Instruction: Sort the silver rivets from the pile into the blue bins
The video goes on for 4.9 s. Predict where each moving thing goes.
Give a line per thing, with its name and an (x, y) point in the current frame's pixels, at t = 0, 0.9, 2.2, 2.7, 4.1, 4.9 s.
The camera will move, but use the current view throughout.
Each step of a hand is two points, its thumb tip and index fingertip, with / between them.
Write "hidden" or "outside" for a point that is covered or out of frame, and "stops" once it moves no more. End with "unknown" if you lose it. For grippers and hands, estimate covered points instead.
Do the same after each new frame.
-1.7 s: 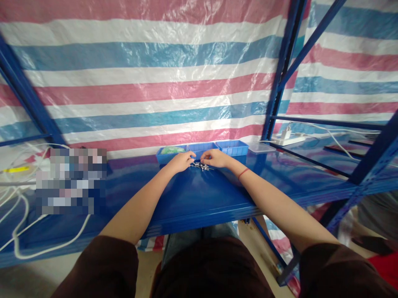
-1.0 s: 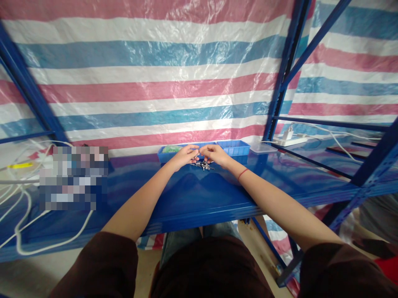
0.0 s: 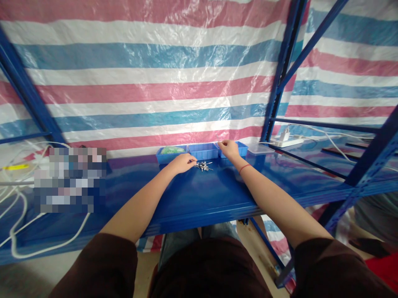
silver rivet: hidden (199, 160) (199, 154) (214, 141) hidden hidden
silver rivet: hidden hidden hidden hidden (201, 156) (225, 138)
left hand: (197, 164)/(198, 164) (199, 161)/(201, 162) (198, 157)/(198, 157) (203, 164)/(204, 161) (201, 155)/(201, 155) (204, 168)/(203, 168)
right hand: (219, 143)/(219, 149) (199, 166)/(199, 165) (200, 154)/(199, 156) (214, 145)/(214, 151) (199, 162)/(200, 163) (226, 138)/(229, 139)

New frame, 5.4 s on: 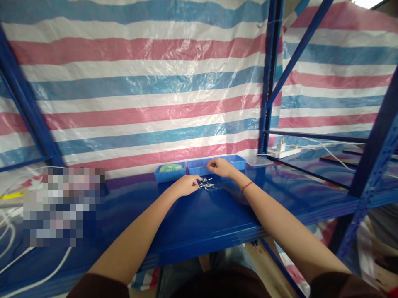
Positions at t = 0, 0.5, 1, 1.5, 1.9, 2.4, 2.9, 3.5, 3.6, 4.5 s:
silver rivet: hidden (199, 173) (200, 173) (203, 168) (222, 156) hidden hidden hidden hidden hidden
silver rivet: hidden hidden hidden hidden hidden hidden (200, 172) (200, 172) (199, 172) (225, 157)
left hand: (197, 187)/(203, 182) (199, 175)/(199, 168) (202, 177)/(202, 178) (200, 175)/(198, 165) (205, 187)/(205, 187) (201, 184)/(201, 186) (200, 174)/(200, 177) (201, 174)/(202, 177) (201, 175)/(202, 177) (207, 188)/(207, 183)
right hand: (210, 168)/(208, 169) (200, 175)/(199, 176) (200, 173)/(199, 174) (206, 171)/(208, 176) (223, 157)/(222, 164) (207, 176)/(206, 179) (201, 174)/(199, 174) (200, 172)/(199, 172) (199, 173)/(198, 172) (225, 156)/(225, 160)

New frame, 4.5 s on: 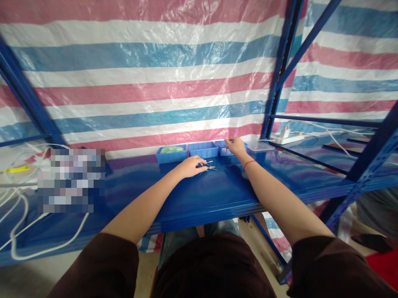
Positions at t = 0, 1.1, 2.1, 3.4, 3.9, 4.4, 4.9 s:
silver rivet: hidden (199, 154) (201, 152) (201, 152) (224, 140) hidden hidden
left hand: (207, 169)/(207, 165) (197, 153)/(198, 156) (202, 154)/(202, 158) (200, 153)/(199, 154) (207, 170)/(208, 168) stops
right hand: (226, 140)/(226, 143) (204, 153)/(199, 155) (200, 151)/(202, 153) (205, 152)/(202, 154) (225, 139)/(229, 139) (220, 142)/(219, 143) (215, 145)/(213, 146)

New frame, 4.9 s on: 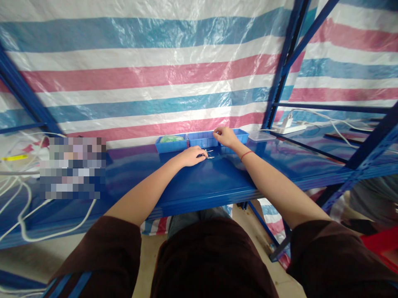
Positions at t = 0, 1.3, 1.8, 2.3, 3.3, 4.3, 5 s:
silver rivet: hidden (201, 140) (201, 141) (228, 129) hidden hidden hidden
silver rivet: hidden hidden hidden hidden (202, 144) (205, 140) (222, 125)
left hand: (205, 158)/(208, 158) (199, 139)/(199, 140) (200, 143)/(199, 142) (208, 161)/(208, 160) (203, 147)/(203, 149) (203, 142)/(204, 141) (205, 150)/(205, 146)
right hand: (215, 134)/(213, 135) (203, 142)/(203, 143) (204, 142)/(201, 142) (227, 130)/(229, 126) (207, 145)/(204, 146) (208, 146)/(208, 146) (223, 126)/(223, 126)

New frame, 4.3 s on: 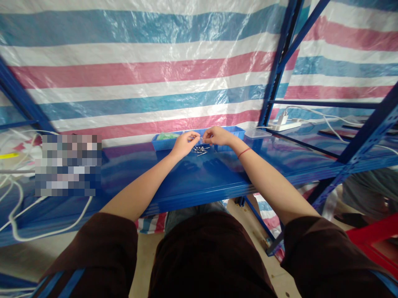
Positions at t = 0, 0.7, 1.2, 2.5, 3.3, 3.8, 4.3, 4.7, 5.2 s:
silver rivet: (201, 137) (218, 122) hidden hidden hidden hidden hidden hidden hidden
silver rivet: hidden hidden hidden (200, 137) (199, 135) (209, 125) (221, 126) hidden hidden
silver rivet: hidden hidden hidden hidden hidden hidden hidden (201, 144) (196, 136)
left hand: (199, 138)/(200, 137) (202, 147)/(202, 143) (201, 154)/(202, 154) (201, 138)/(198, 135) (197, 136)/(196, 135) (200, 143)/(199, 139) (201, 153)/(201, 155) (200, 146)/(201, 148) (195, 134)/(197, 136)
right hand: (205, 143)/(204, 143) (220, 124)/(220, 124) (214, 130)/(214, 126) (201, 140)/(200, 140) (200, 138)/(202, 137) (210, 126)/(210, 128) (221, 128)/(222, 124) (206, 143)/(202, 142) (196, 145)/(197, 145)

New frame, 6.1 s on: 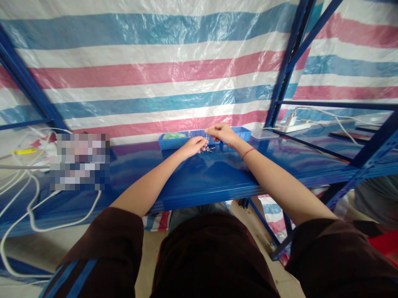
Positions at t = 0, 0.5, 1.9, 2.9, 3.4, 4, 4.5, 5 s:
silver rivet: hidden hidden (206, 148) (204, 139) (204, 136) (204, 134) (232, 126) hidden
left hand: (206, 140)/(208, 144) (202, 136)/(200, 138) (203, 150)/(205, 150) (203, 141)/(205, 145) (204, 139)/(206, 142) (203, 136)/(202, 136) (208, 153)/(209, 149) (211, 156)/(213, 157)
right hand: (205, 131)/(208, 135) (205, 132)/(205, 133) (210, 151)/(206, 150) (206, 137)/(206, 138) (205, 137)/(205, 138) (207, 136)/(205, 137) (232, 125)/(234, 127) (216, 130)/(215, 131)

